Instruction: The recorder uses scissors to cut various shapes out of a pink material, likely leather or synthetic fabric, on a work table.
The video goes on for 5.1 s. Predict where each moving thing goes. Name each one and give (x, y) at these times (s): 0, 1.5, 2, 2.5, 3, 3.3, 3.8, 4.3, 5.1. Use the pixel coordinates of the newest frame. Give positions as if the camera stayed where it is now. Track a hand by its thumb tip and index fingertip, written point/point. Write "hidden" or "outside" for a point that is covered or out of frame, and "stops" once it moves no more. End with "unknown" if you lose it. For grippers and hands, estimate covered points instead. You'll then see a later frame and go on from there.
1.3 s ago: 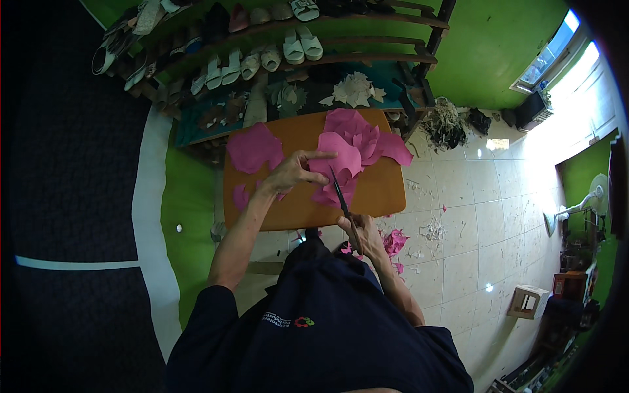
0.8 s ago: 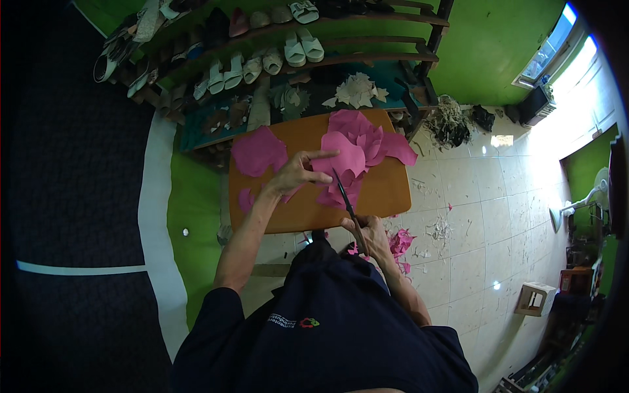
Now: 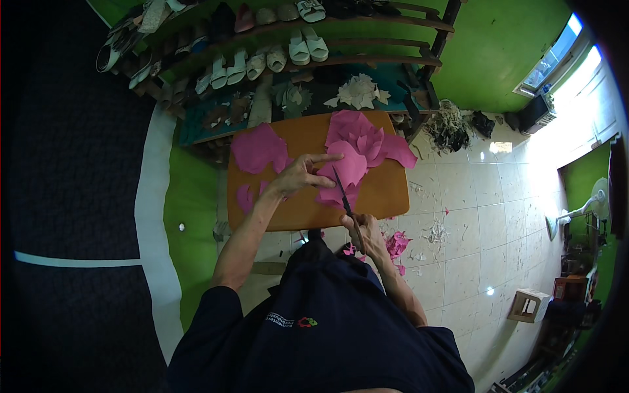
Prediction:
small curved pink leather piece: (343, 166) (343, 175) (346, 179) (346, 177) (345, 176) (350, 179) (348, 175) (344, 174) (346, 180)
right hand: (341, 217)/(353, 231) (343, 213)/(356, 230) (347, 211)/(352, 230) (349, 208)/(356, 226) (355, 213)/(362, 231) (355, 213)/(357, 231) (353, 211)/(359, 231) (355, 213)/(357, 232) (349, 212)/(350, 230)

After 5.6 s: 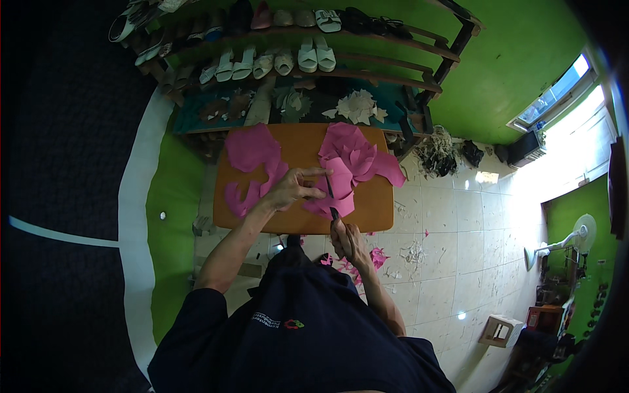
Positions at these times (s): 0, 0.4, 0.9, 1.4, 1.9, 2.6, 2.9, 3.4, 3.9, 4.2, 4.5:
small curved pink leather piece: (336, 187) (335, 185) (334, 185) (336, 187) (336, 183) (337, 185) (332, 186) (329, 185) (326, 190) stops
left hand: (322, 198)/(331, 175) (323, 197)/(329, 173) (320, 199)/(331, 176) (322, 199)/(333, 176) (328, 195)/(332, 172) (327, 194)/(330, 170) (327, 194)/(326, 169) (323, 189)/(319, 169) (321, 195)/(321, 175) (321, 197)/(317, 175) (321, 196)/(315, 176)

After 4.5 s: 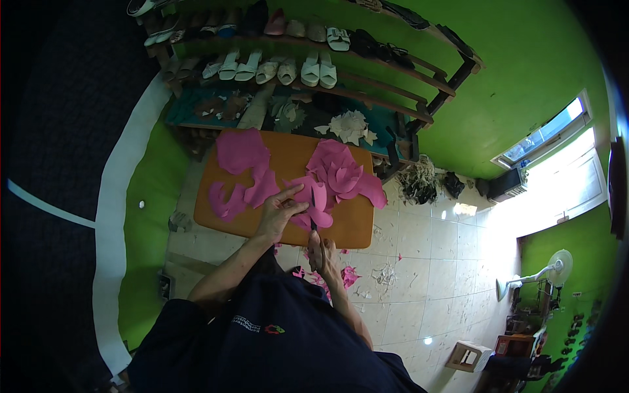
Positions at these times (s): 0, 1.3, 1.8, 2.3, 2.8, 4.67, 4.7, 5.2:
large black scissors: (313, 225) (316, 242) (305, 261) (303, 247) (332, 219) (367, 229) (367, 226) (329, 218)
small curved pink leather piece: (308, 201) (310, 218) (276, 202) (232, 191) (232, 191) (232, 191) (232, 191) hidden
wide pink leather sheet: hidden (317, 202) (317, 202) (317, 202) (317, 202) (321, 227) (322, 226) (319, 142)
left hand: (307, 207)/(303, 187) (310, 222)/(309, 200) (274, 197)/(268, 180) (218, 187)/(214, 175) (278, 203)/(280, 191) (306, 220)/(313, 206) (308, 221)/(316, 208) (319, 164)/(316, 146)
right hand: (309, 232)/(315, 251) (308, 237)/(309, 253) (301, 266)/(310, 280) (298, 253)/(307, 264) (319, 233)/(332, 233) (346, 238)/(349, 240) (346, 236)/(348, 237) (316, 229)/(319, 231)

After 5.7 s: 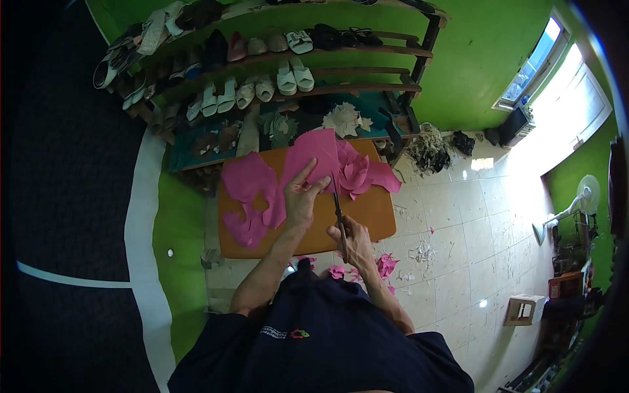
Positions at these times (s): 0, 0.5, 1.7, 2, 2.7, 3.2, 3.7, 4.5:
large black scissors: (338, 211) (346, 216) (352, 210) (343, 228) (339, 219) (340, 219) (342, 212) (343, 208)
wide pink leather sheet: (313, 159) (320, 163) (331, 174) (309, 173) (313, 181) (312, 179) (318, 179) (321, 182)
left hand: (328, 182)/(317, 160) (335, 184)/(324, 163) (344, 200)/(332, 174) (320, 185)/(315, 168) (325, 205)/(323, 177) (324, 200)/(321, 175) (329, 200)/(326, 175) (331, 197)/(323, 178)
right hand: (326, 229)/(341, 234) (333, 232)/(352, 245) (341, 222)/(352, 237) (342, 243)/(342, 246) (336, 236)/(342, 243) (338, 235)/(347, 246) (346, 223)/(342, 238) (342, 215)/(337, 231)

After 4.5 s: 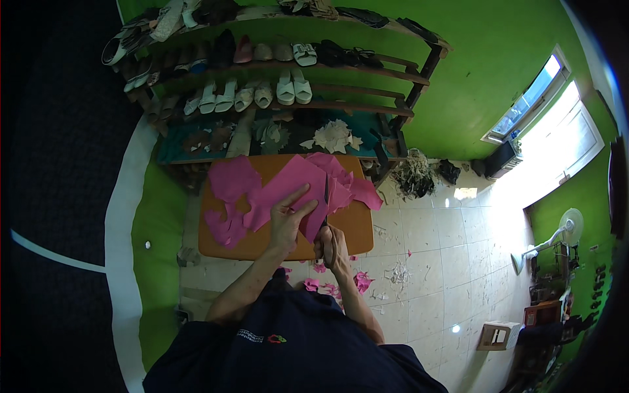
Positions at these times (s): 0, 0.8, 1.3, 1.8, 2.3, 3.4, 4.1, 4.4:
wide pink leather sheet: (307, 191) (310, 190) (302, 189) (294, 187) stops
left hand: (315, 206)/(309, 187) (318, 208)/(311, 186) (315, 210)/(307, 185) (305, 206)/(302, 179) (300, 205)/(300, 178) (309, 205)/(305, 183) (300, 202)/(300, 173) (297, 204)/(302, 174)
right hand: (324, 224)/(318, 240) (326, 219)/(321, 233) (325, 219)/(328, 234) (321, 222)/(329, 241) (322, 227)/(334, 247) (319, 227)/(326, 245) (321, 235)/(335, 254) (322, 240)/(335, 257)

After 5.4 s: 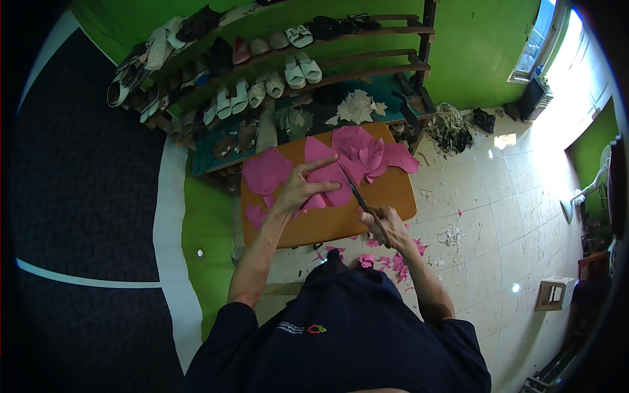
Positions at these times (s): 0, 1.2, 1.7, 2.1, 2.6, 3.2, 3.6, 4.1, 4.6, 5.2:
large black scissors: (363, 202) (364, 200) (370, 213) (395, 196) (406, 191) (359, 208) (356, 204) (356, 202) (357, 207) (348, 214)
wide pink leather sheet: (328, 174) (346, 178) (355, 193) (349, 232) (376, 192) (323, 163) (320, 175) (318, 174) (319, 170) (331, 163)
left hand: (338, 189)/(339, 157) (347, 184)/(342, 160) (354, 194)/(348, 171) (354, 237)/(356, 179) (352, 214)/(343, 191) (332, 173)/(324, 157) (342, 180)/(334, 161) (340, 179)/(334, 162) (331, 175)/(329, 160) (328, 190)/(332, 165)
right hand: (358, 216)/(373, 228) (368, 205)/(366, 224) (368, 214)/(365, 236) (378, 211)/(378, 213) (372, 195)/(378, 200) (352, 219)/(355, 226) (346, 216)/(356, 225) (345, 212)/(359, 228) (349, 220)/(359, 233) (339, 229)/(355, 238)

